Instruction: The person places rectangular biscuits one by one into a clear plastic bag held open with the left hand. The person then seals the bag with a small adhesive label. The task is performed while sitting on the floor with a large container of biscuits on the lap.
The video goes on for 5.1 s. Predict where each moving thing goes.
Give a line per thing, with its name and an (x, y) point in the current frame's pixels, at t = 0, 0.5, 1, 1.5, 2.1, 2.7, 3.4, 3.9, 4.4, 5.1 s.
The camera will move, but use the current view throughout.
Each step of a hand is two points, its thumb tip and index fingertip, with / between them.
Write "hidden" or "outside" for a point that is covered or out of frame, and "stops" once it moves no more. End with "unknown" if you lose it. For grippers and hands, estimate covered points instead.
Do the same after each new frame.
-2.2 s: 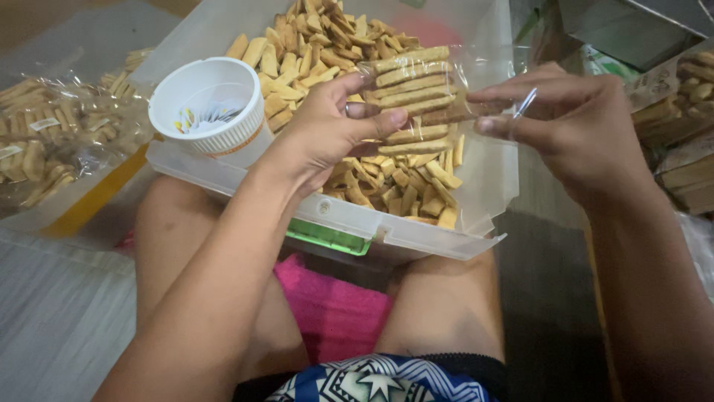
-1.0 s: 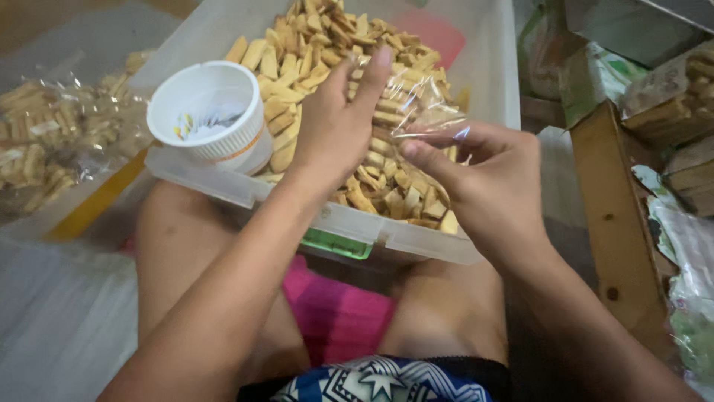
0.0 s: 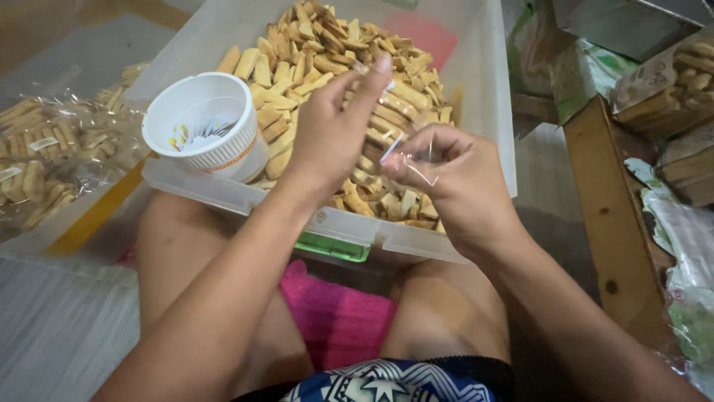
clear plastic bag of biscuits: (393, 117) (380, 117) (379, 110) (389, 82) (393, 85) (393, 92) (392, 91) (385, 88) (384, 99) (365, 110)
left hand: (379, 67)/(382, 88) (359, 62)/(377, 77) (352, 61)/(363, 78) (380, 99)/(373, 78) (391, 109)/(370, 88) (396, 114)/(367, 91) (391, 110)/(362, 90) (390, 104)/(359, 79) (397, 130)/(367, 94) (309, 73)/(350, 86)
right hand: (391, 163)/(397, 158) (384, 157)/(386, 144) (399, 139)/(396, 134) (399, 112)/(396, 109) (409, 119)/(407, 103) (414, 111)/(409, 108) (409, 114)/(393, 109) (423, 92)/(407, 95) (429, 96)/(411, 98) (372, 128)/(381, 131)

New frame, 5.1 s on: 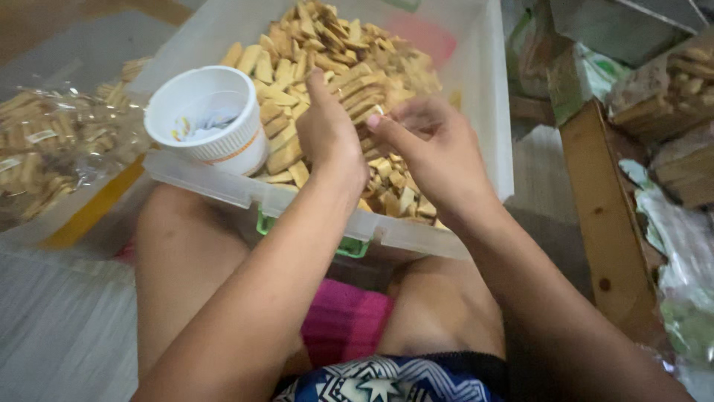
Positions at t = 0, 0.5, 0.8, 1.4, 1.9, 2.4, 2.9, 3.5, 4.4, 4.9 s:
clear plastic bag of biscuits: (368, 100) (365, 102) (368, 108) (369, 107) (389, 91) (383, 105) (377, 112) (376, 115) (388, 107) (392, 108)
small white and yellow label: hidden hidden hidden hidden hidden hidden (210, 102) (215, 103) (469, 58) (469, 56)
left hand: (312, 62)/(353, 77) (304, 57)/(350, 90) (312, 61)/(355, 91) (313, 68)/(353, 88) (342, 98)/(352, 91) (343, 96)/(357, 95) (332, 92)/(351, 101) (334, 89)/(351, 101) (351, 74)/(375, 78) (359, 71)/(383, 80)
right hand: (375, 119)/(384, 122) (370, 143)/(378, 140) (380, 144)/(382, 147) (390, 128)/(393, 112) (200, 119)/(192, 115) (199, 115)/(194, 102) (208, 98)/(177, 70) (214, 96)/(210, 77) (487, 56)/(494, 35) (480, 56)/(489, 39)

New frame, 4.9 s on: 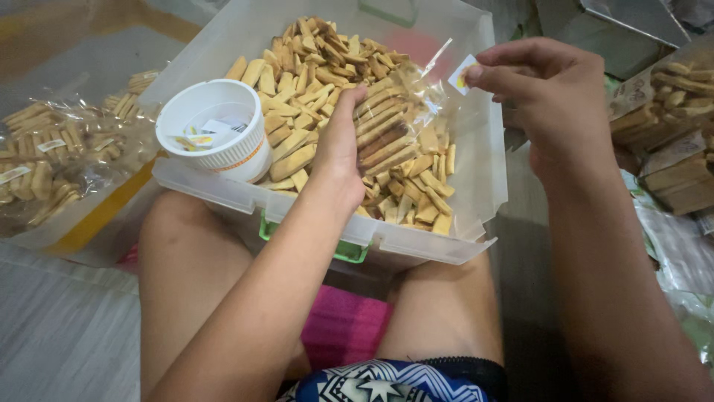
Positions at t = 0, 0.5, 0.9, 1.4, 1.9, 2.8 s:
small white and yellow label: (464, 75) (478, 73) (469, 76) (501, 55) (472, 73) (502, 50)
right hand: (474, 76)/(482, 59) (490, 70)/(489, 64) (490, 72)/(489, 63) (517, 56)/(516, 47) (493, 69)/(494, 60) (516, 55)/(517, 52)

